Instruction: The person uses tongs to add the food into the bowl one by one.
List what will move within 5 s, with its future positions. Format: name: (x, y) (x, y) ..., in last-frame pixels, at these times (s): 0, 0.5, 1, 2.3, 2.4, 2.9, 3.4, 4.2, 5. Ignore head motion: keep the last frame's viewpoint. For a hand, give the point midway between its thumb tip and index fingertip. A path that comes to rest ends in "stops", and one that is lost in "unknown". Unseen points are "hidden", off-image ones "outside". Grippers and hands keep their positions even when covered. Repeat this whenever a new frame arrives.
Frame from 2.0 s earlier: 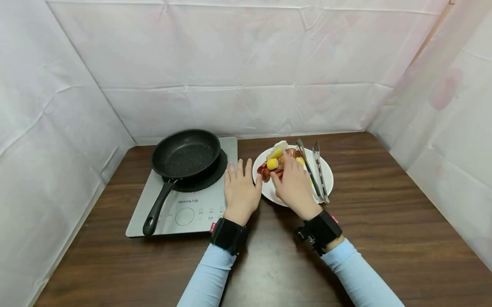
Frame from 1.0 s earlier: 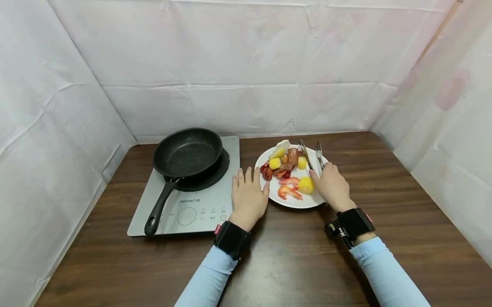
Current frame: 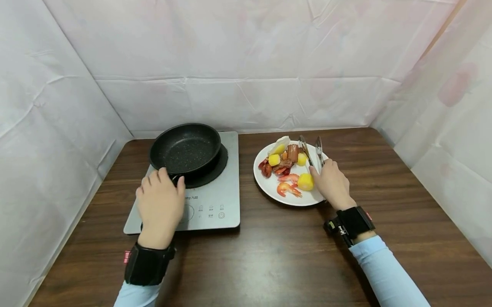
black frying pan: (185, 149) (188, 150) (200, 150) (201, 152) (201, 153) (201, 153) (201, 152) (197, 155) (194, 156)
metal tongs: (314, 160) (316, 160) (318, 156) (311, 145) (311, 143) (313, 141) (312, 142) (314, 140) (285, 128)
fried egg: (279, 146) (279, 146) (279, 146) (279, 146) (279, 147) (276, 146) (275, 145) (274, 140) (245, 130)
left hand: (169, 176) (161, 191) (165, 188) (159, 190) (159, 190) (160, 187) (160, 186) (155, 181) (149, 189)
right hand: (319, 167) (320, 166) (323, 164) (313, 146) (313, 145) (316, 144) (316, 145) (316, 143) (288, 132)

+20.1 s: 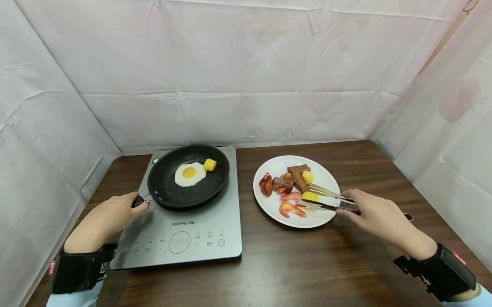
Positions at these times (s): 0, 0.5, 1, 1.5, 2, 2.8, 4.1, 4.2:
metal tongs: (335, 201) (337, 204) (336, 206) (336, 206) (340, 199) (332, 194) (283, 169) (277, 168)
large yellow food chunk: (311, 199) (311, 199) (310, 199) (309, 198) (314, 191) (304, 186) (255, 164) (249, 163)
right hand: (340, 205) (341, 210) (341, 213) (341, 213) (346, 207) (339, 202) (287, 177) (281, 175)

